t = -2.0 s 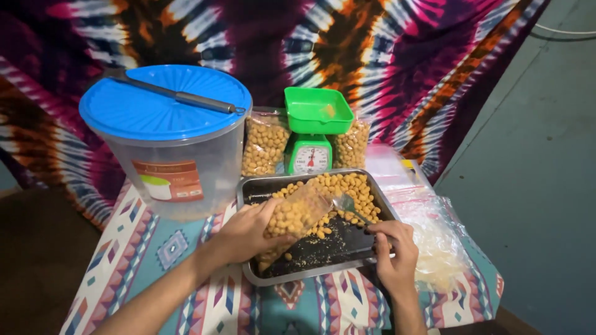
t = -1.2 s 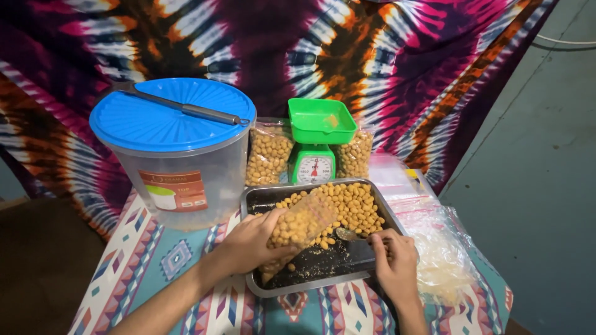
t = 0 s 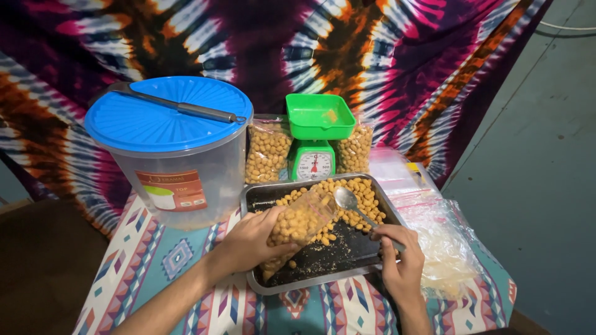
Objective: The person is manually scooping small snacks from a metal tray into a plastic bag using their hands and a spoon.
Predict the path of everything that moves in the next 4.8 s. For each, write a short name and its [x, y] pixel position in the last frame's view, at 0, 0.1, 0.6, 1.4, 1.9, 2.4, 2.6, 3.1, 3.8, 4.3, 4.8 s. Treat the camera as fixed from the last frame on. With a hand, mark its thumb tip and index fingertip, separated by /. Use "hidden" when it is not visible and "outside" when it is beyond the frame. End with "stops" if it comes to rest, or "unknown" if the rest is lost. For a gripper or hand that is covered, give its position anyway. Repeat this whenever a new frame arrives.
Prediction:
metal spoon: [363, 216] [366, 218] [355, 231] [361, 224] [357, 218] [361, 235] [361, 231] [361, 229] [364, 224] [365, 232] [356, 230]
right hand: [385, 237]/[375, 233] [387, 232]/[378, 231] [364, 237]/[361, 235] [378, 232]/[370, 233] [383, 243]/[372, 239] [374, 234]/[371, 239] [370, 234]/[367, 234] [367, 234]/[365, 233] [380, 233]/[374, 234] [387, 232]/[380, 240] [365, 236]/[362, 235]

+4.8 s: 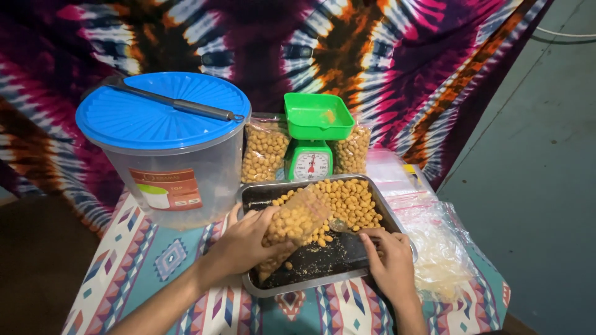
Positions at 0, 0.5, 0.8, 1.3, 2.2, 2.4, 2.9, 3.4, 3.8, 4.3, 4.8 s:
metal spoon: [354, 232] [361, 225] [363, 223] [361, 235] [359, 233] [359, 232] [361, 231] [364, 225] [371, 236] [362, 229] [362, 231]
right hand: [362, 237]/[359, 237] [377, 232]/[370, 232] [386, 235]/[375, 234] [386, 234]/[378, 240] [366, 236]/[362, 238] [365, 235]/[363, 238] [371, 234]/[367, 236] [387, 238]/[377, 239] [382, 231]/[378, 242] [374, 232]/[368, 236] [375, 232]/[369, 236]

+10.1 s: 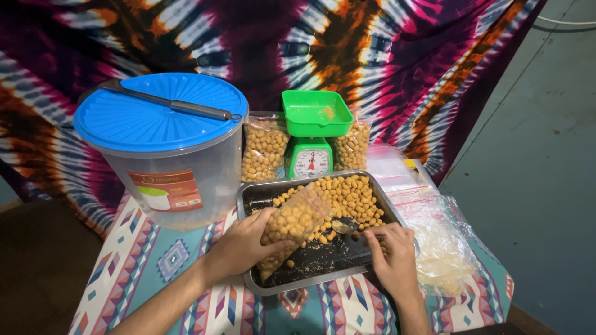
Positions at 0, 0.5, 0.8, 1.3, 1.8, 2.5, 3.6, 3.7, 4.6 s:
right hand: [366, 236]/[362, 236] [364, 235]/[360, 230] [366, 235]/[362, 231] [356, 240]/[352, 235] [363, 235]/[357, 230] [386, 232]/[377, 236] [377, 231]/[370, 234] [377, 231]/[371, 232] [371, 234]/[364, 231]

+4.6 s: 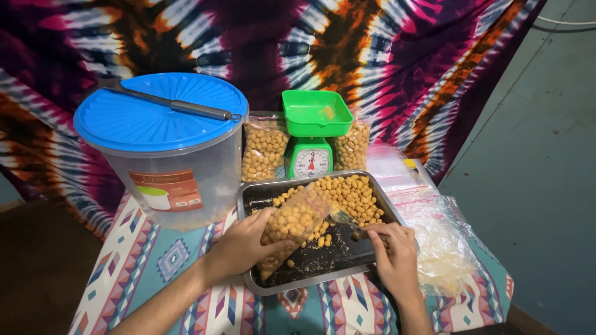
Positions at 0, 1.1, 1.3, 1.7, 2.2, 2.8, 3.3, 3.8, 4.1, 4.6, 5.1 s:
right hand: [371, 234]/[364, 231] [364, 238]/[359, 239] [359, 238]/[354, 235] [357, 238]/[353, 237] [364, 236]/[360, 233] [385, 232]/[375, 234] [368, 237]/[363, 242] [364, 236]/[358, 234] [374, 232]/[369, 232] [394, 231]/[383, 235] [367, 232]/[364, 232]

